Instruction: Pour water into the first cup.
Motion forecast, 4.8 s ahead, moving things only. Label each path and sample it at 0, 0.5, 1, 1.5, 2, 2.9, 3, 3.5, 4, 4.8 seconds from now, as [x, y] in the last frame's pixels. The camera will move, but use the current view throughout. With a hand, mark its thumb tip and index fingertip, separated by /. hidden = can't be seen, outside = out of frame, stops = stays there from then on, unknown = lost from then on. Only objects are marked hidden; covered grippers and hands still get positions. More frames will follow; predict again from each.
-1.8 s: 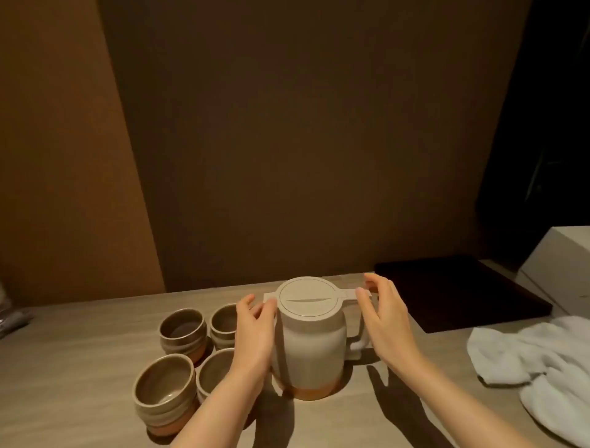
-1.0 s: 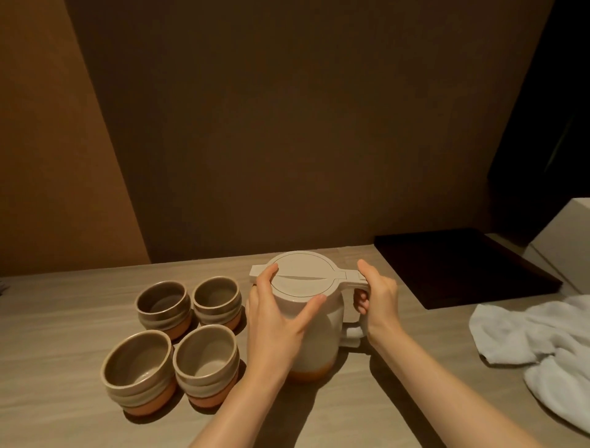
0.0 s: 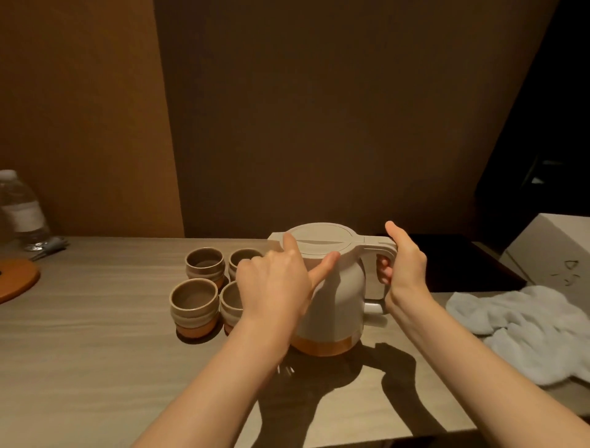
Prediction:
white kettle with orange base: [324, 289] [326, 292] [336, 305] [346, 309] [348, 316] [344, 321] [342, 323] [338, 335] [337, 337] [334, 340]
beige ceramic cup with orange base: [231, 307] [231, 307] [243, 308] [245, 306] [254, 306] [253, 295] [253, 296] [253, 303] [250, 304] [248, 316]
left hand: [339, 253]/[288, 224] [263, 287]/[250, 270] [262, 328]/[223, 309] [273, 319]/[223, 309] [274, 324]/[230, 296] [276, 327]/[240, 268] [275, 332]/[240, 269] [272, 339]/[243, 275] [267, 340]/[241, 274] [266, 352]/[238, 289]
right hand: [388, 222]/[377, 248] [394, 226]/[385, 252] [402, 237]/[394, 262] [407, 243]/[401, 267] [406, 249]/[402, 273] [401, 235]/[403, 265] [399, 235]/[403, 267] [390, 244]/[396, 276] [383, 245]/[389, 276] [372, 245]/[377, 273]

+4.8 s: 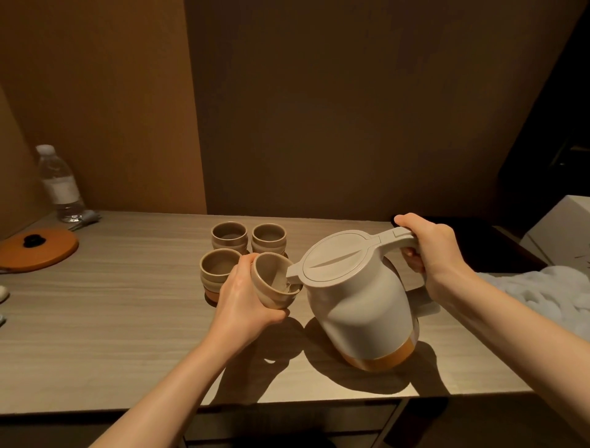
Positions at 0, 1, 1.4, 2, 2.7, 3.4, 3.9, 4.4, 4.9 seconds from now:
white kettle with orange base: [358, 301] [363, 303] [363, 304] [365, 302] [364, 300] [366, 298] [362, 293] [362, 290] [367, 294]
beige ceramic cup with orange base: [275, 281] [280, 288] [280, 291] [281, 292] [281, 292] [284, 292] [285, 280] stops
left hand: [291, 313]/[265, 255] [298, 320]/[272, 263] [297, 324]/[273, 266] [302, 326]/[274, 270] [305, 326]/[272, 270] [310, 324]/[276, 272] [313, 311]/[275, 259] [315, 302]/[277, 252] [311, 300]/[274, 259]
right hand: [396, 215]/[400, 241] [397, 217]/[401, 243] [395, 217]/[400, 244] [395, 215]/[403, 238] [394, 214]/[401, 238] [398, 213]/[404, 239] [412, 219]/[418, 244] [420, 226]/[420, 248] [426, 234]/[425, 256]

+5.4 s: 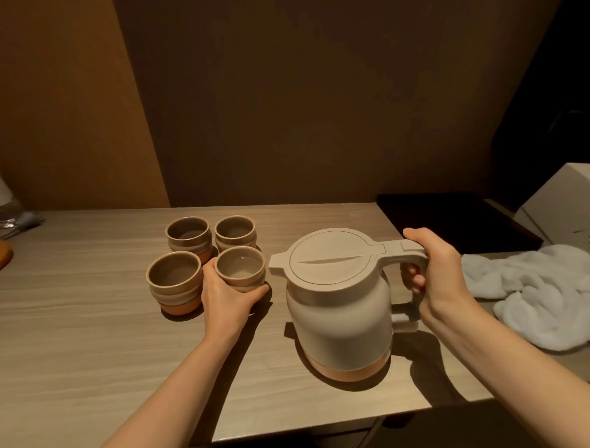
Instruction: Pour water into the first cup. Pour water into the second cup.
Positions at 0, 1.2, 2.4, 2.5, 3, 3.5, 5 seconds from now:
white kettle with orange base: [338, 304] [327, 331] [327, 330] [328, 331] [328, 334] [333, 341] [318, 335]
beige ceramic cup with orange base: [241, 272] [227, 275] stops
beige ceramic cup with orange base: [176, 282] [176, 282] [176, 279] [175, 279] [175, 288] [221, 317] [217, 311]
left hand: [270, 288]/[225, 255] [208, 308]/[197, 290] [207, 293]/[162, 265] [206, 294]/[160, 264] [215, 310]/[159, 264] [252, 353]/[206, 289] [237, 350]/[200, 279]
right hand: [405, 229]/[405, 254] [399, 246]/[397, 278] [399, 250]/[402, 289] [397, 249]/[402, 290] [400, 254]/[402, 292] [409, 262]/[409, 298] [375, 242]/[379, 278]

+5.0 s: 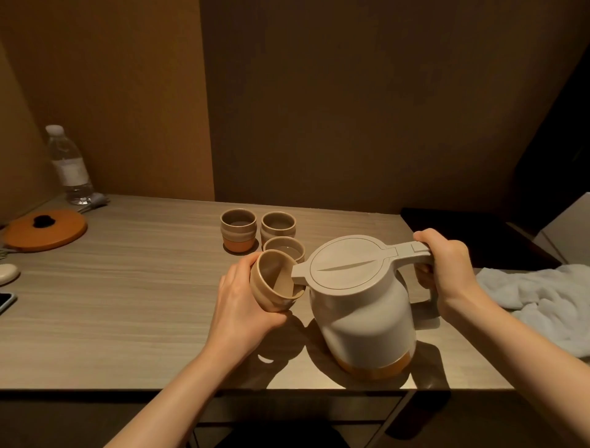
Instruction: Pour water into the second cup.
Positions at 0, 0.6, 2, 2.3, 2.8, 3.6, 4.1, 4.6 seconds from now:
white kettle with orange base: [360, 307] [351, 304] [342, 301] [342, 301] [341, 301] [340, 300] stops
beige ceramic cup with orange base: [276, 281] [266, 284] [256, 291] [256, 291] [255, 293] [253, 295] [251, 297] [249, 299]
left hand: [289, 315]/[265, 253] [277, 319]/[256, 256] [268, 326]/[245, 264] [269, 326]/[245, 264] [268, 329]/[244, 267] [268, 331]/[244, 272] [268, 333]/[242, 274] [267, 334]/[240, 276]
right hand: [414, 235]/[417, 262] [394, 224]/[399, 253] [377, 217]/[378, 246] [376, 217]/[379, 246] [373, 216]/[373, 246] [370, 215]/[372, 245] [366, 214]/[371, 244] [361, 214]/[363, 245]

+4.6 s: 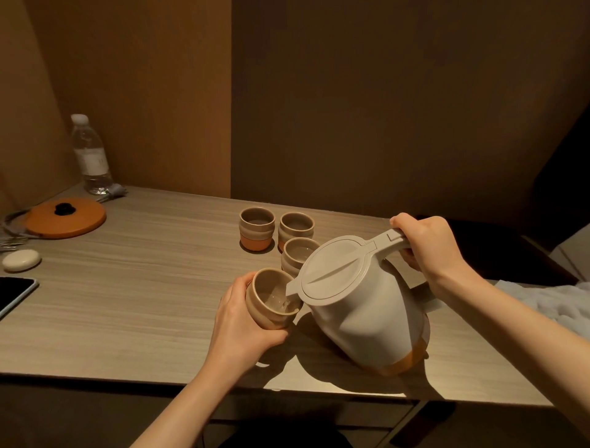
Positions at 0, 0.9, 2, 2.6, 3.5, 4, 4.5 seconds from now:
white kettle with orange base: [362, 305] [361, 305] [361, 305] [359, 305] [360, 305] [364, 305] [375, 308]
left hand: [290, 336]/[266, 275] [294, 338]/[264, 279] [293, 340]/[261, 282] [292, 341]/[259, 282] [294, 340]/[259, 283] [298, 339]/[262, 282] [311, 335]/[276, 278]
right hand: [392, 220]/[391, 251] [389, 220]/[391, 247] [387, 219]/[392, 248] [383, 216]/[390, 248] [386, 218]/[389, 248] [394, 220]/[394, 251] [419, 227]/[421, 258]

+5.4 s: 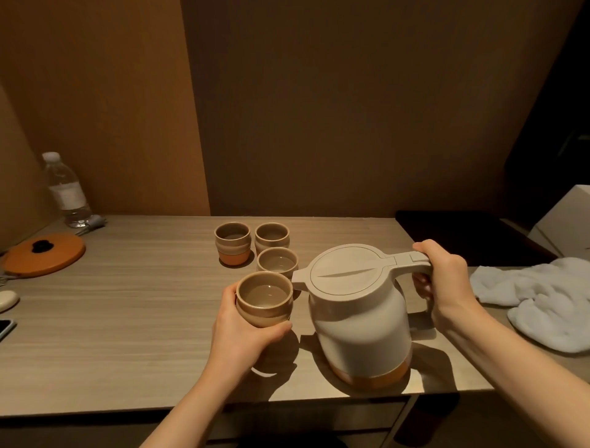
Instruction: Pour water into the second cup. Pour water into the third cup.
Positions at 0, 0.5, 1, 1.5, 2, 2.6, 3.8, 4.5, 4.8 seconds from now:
white kettle with orange base: [359, 315] [357, 300] [345, 283] [345, 285] [355, 285] [365, 262] [368, 260] [362, 301] [352, 311]
beige ceramic cup with orange base: [265, 299] [235, 277] [222, 270] stops
beige ceramic cup with orange base: [272, 236] [272, 236] [272, 236] [272, 236] [272, 236] [276, 237] [279, 204] [271, 240] [256, 264]
left hand: [293, 328]/[255, 280] [263, 297]/[224, 262] [248, 285]/[209, 258] [249, 291]/[206, 258] [240, 244]/[222, 223] [289, 240]/[267, 216] [298, 205]/[266, 180] [296, 262]/[260, 216] [283, 287]/[251, 242]
right hand: [413, 245]/[415, 272] [421, 235]/[419, 256] [407, 223]/[403, 242] [405, 225]/[401, 244] [420, 224]/[417, 242] [428, 204]/[424, 223] [437, 200]/[436, 220] [441, 229]/[441, 255] [424, 241]/[426, 267]

